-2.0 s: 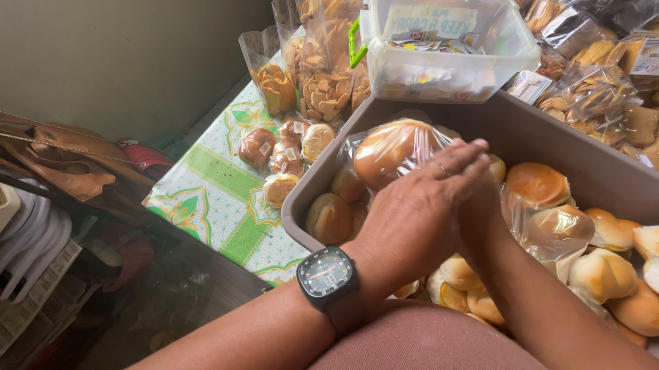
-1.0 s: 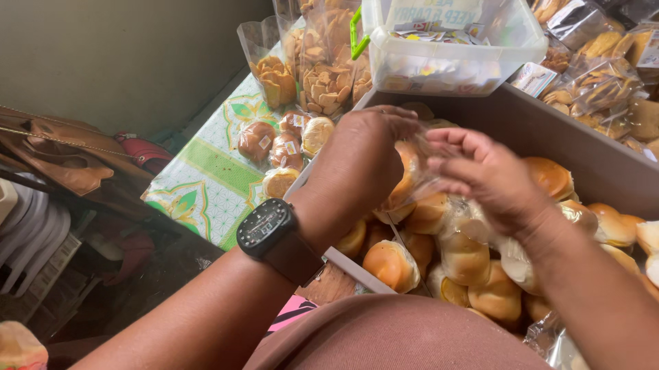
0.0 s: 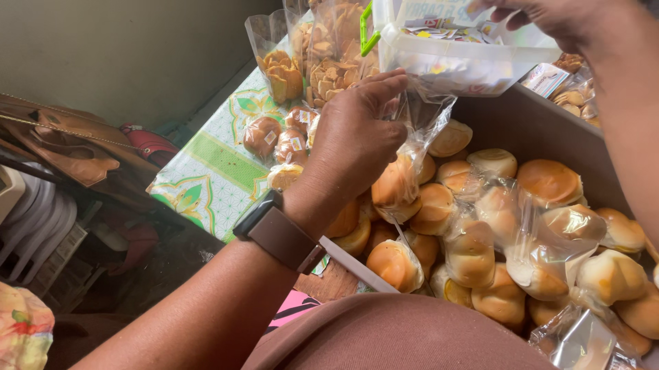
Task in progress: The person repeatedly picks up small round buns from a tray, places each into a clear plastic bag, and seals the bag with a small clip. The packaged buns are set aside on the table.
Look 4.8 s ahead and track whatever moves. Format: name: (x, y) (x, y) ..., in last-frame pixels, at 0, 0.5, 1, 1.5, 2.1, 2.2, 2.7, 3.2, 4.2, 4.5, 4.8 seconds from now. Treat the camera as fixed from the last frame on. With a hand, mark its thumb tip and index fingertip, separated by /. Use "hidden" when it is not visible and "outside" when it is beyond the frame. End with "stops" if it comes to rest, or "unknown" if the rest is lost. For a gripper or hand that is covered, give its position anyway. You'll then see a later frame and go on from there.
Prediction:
round golden-brown bun: (395, 183) (388, 180) (401, 193) (462, 16) (452, 158) (448, 159) (437, 196) (420, 207) (415, 201) (420, 198) (415, 172)
clear plastic bag: (414, 147) (396, 160) (404, 175) (459, 30) (452, 146) (448, 148) (436, 185) (422, 200) (418, 196) (422, 193) (419, 170)
small printed paper label: (475, 9) hidden hidden hidden (413, 129) (409, 131) hidden hidden hidden hidden hidden
left hand: (391, 129)/(406, 78) (426, 124)/(413, 80) (371, 150)/(376, 153) (416, 52)/(411, 56) (420, 71)/(437, 68) (419, 92)/(433, 80) (419, 111)/(428, 96) (434, 156)/(439, 123) (434, 170)/(431, 156) (443, 167)/(427, 162) (408, 153)/(392, 157)
right hand: (484, 8)/(478, 12) (400, 150)/(389, 116) (430, 174)/(447, 172) (521, 57)/(519, 75) (511, 80)/(481, 80) (497, 94)/(483, 79) (485, 129)/(478, 109) (445, 149)/(426, 147) (458, 152)/(443, 166) (451, 149)/(438, 162) (453, 161)/(451, 162)

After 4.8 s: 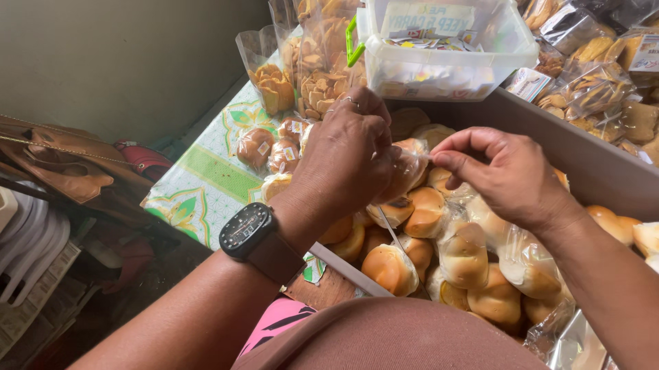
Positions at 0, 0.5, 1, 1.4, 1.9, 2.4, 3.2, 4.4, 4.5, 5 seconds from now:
round golden-brown bun: (402, 170) (402, 199) (395, 184) (408, 201) (404, 209) (405, 217) (429, 224) (338, 110) stops
clear plastic bag: (406, 168) (402, 195) (396, 181) (408, 199) (405, 207) (407, 215) (429, 217) (338, 110) stops
clear plastic bag: hidden hidden hidden hidden hidden hidden hidden (501, 210) (502, 195) (586, 121)
left hand: (393, 151)/(378, 156) (391, 161)/(383, 170) (401, 147)/(391, 136) (393, 161)/(394, 125) (410, 163)/(416, 144) (410, 199)/(406, 192) (428, 207)/(413, 206) (309, 105)/(306, 100) (316, 108)/(316, 104) (384, 115)/(383, 111)
right hand: (438, 158)/(437, 159) (437, 167)/(424, 179) (432, 154)/(426, 135) (407, 176)/(400, 170) (427, 159)/(421, 157) (420, 187)/(412, 200) (440, 178)/(446, 172) (508, 197)/(513, 196) (520, 187)/(526, 186) (611, 124)/(606, 133)

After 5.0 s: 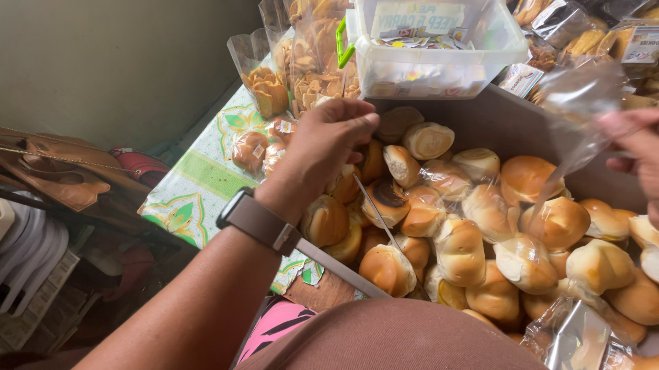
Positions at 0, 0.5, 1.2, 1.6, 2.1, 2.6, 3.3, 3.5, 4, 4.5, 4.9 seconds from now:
clear plastic bag: (577, 118) (544, 121) (533, 138) (500, 154) (451, 164) (394, 158) (413, 179) (421, 180) (412, 196) (389, 166) (383, 159)
clear plastic bag: hidden hidden (603, 148) (586, 145) (509, 180) (523, 206) stops
left hand: (375, 118)/(374, 114) (475, 161)/(489, 170) (445, 147)/(459, 150) (446, 157)/(410, 138) (397, 151)/(370, 138) (385, 138)/(384, 133) (420, 192)/(418, 155) (390, 159)/(385, 148) (368, 171)/(384, 170) (363, 157)/(370, 132) (344, 161)/(364, 123)
right hand: (601, 121)/(597, 130) (647, 102)/(638, 108) outside/(608, 132) (651, 129)/(585, 115) (561, 181)/(553, 179) (572, 153)/(592, 133) (427, 173)/(423, 172) (436, 170)/(441, 169) (437, 183)/(444, 171) (447, 110)/(442, 127) (433, 128)/(427, 140)

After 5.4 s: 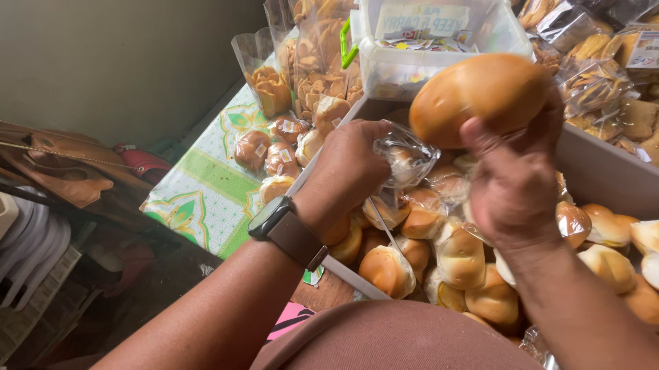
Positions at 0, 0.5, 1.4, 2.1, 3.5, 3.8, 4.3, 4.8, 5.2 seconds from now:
golden bun with pale sides: (481, 100) (419, 160) (392, 162) (374, 175) (352, 194) (350, 198) (355, 197) (357, 173) (350, 185)
clear plastic bag: (406, 161) (399, 154) (380, 155) (384, 165) (404, 166) (405, 165) (399, 164) (377, 154) (363, 167)
small printed paper label: hidden hidden hidden hidden hidden hidden (443, 12) (414, 61) (390, 102)
left hand: (377, 161)/(394, 123) (398, 151)/(410, 120) (432, 199)/(457, 135) (463, 193)/(506, 143) (373, 154)/(397, 114) (375, 158)/(401, 116) (375, 150)/(394, 110) (384, 120)/(398, 90) (395, 127)/(402, 117)
right hand: (476, 124)/(521, 78) (408, 179)/(439, 140) (433, 179)/(416, 164) (406, 199)/(405, 163) (419, 60)/(413, 49) (423, 61)/(420, 54) (449, 14)/(445, 14) (398, 134)/(397, 118) (378, 156)/(379, 149)

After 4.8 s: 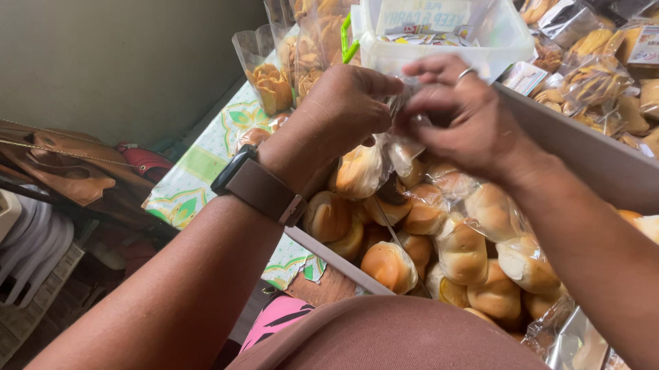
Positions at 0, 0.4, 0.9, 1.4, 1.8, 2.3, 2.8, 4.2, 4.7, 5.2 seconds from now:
golden bun with pale sides: (359, 171) (355, 177) (358, 169) (396, 206) (509, 54) (428, 152) (431, 182) (400, 199) (399, 178) (398, 175)
clear plastic bag: (379, 152) (365, 165) (366, 157) (396, 185) (493, 54) (427, 139) (430, 170) (405, 194) (402, 178) (402, 172)
small printed paper label: (417, 57) (392, 99) (358, 154) (427, 112) (519, 54) (395, 134) (398, 165) hidden hidden hidden
left hand: (386, 118)/(399, 87) (397, 125)/(404, 115) (378, 118)/(389, 107) (378, 151)/(348, 166) (388, 62)/(373, 60) (388, 55)/(405, 48) (433, 133)/(424, 95) (430, 172)/(412, 157) (387, 163)/(367, 166) (400, 129)/(404, 133)
right hand: (400, 132)/(399, 115) (380, 154)/(381, 147) (383, 148)/(386, 149) (421, 147)/(431, 163) (499, 52)/(486, 62) (487, 74)/(469, 70) (460, 112)/(451, 99) (446, 136)/(428, 153) (434, 173)/(436, 182) (456, 139)/(443, 132)

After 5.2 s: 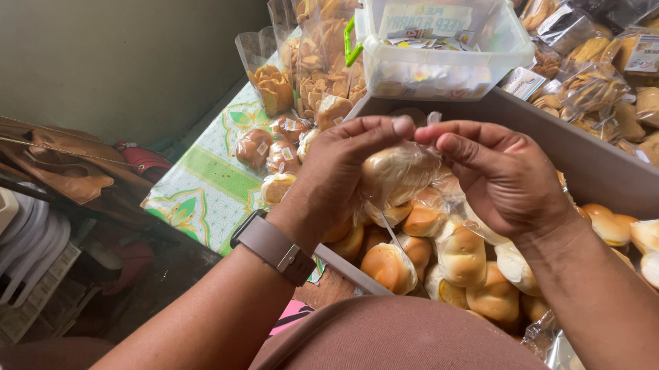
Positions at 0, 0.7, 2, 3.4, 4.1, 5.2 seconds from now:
golden bun with pale sides: (396, 175) (420, 194) hidden (312, 141) stops
clear plastic bag: (401, 172) (420, 191) hidden (312, 138) (312, 146) (312, 146)
clear plastic bag: (481, 218) (481, 218) hidden (483, 197) (466, 169) (414, 196)
left hand: (398, 129)/(402, 133) (401, 158)/(406, 121) (417, 182)/(411, 177) (307, 121)/(279, 107) (422, 128)/(404, 109) (399, 175)/(408, 171)
right hand: (454, 139)/(441, 131) (414, 159)/(408, 156) (435, 177)/(416, 178) (505, 194)/(512, 194) (504, 154)/(498, 147) (441, 175)/(448, 172)

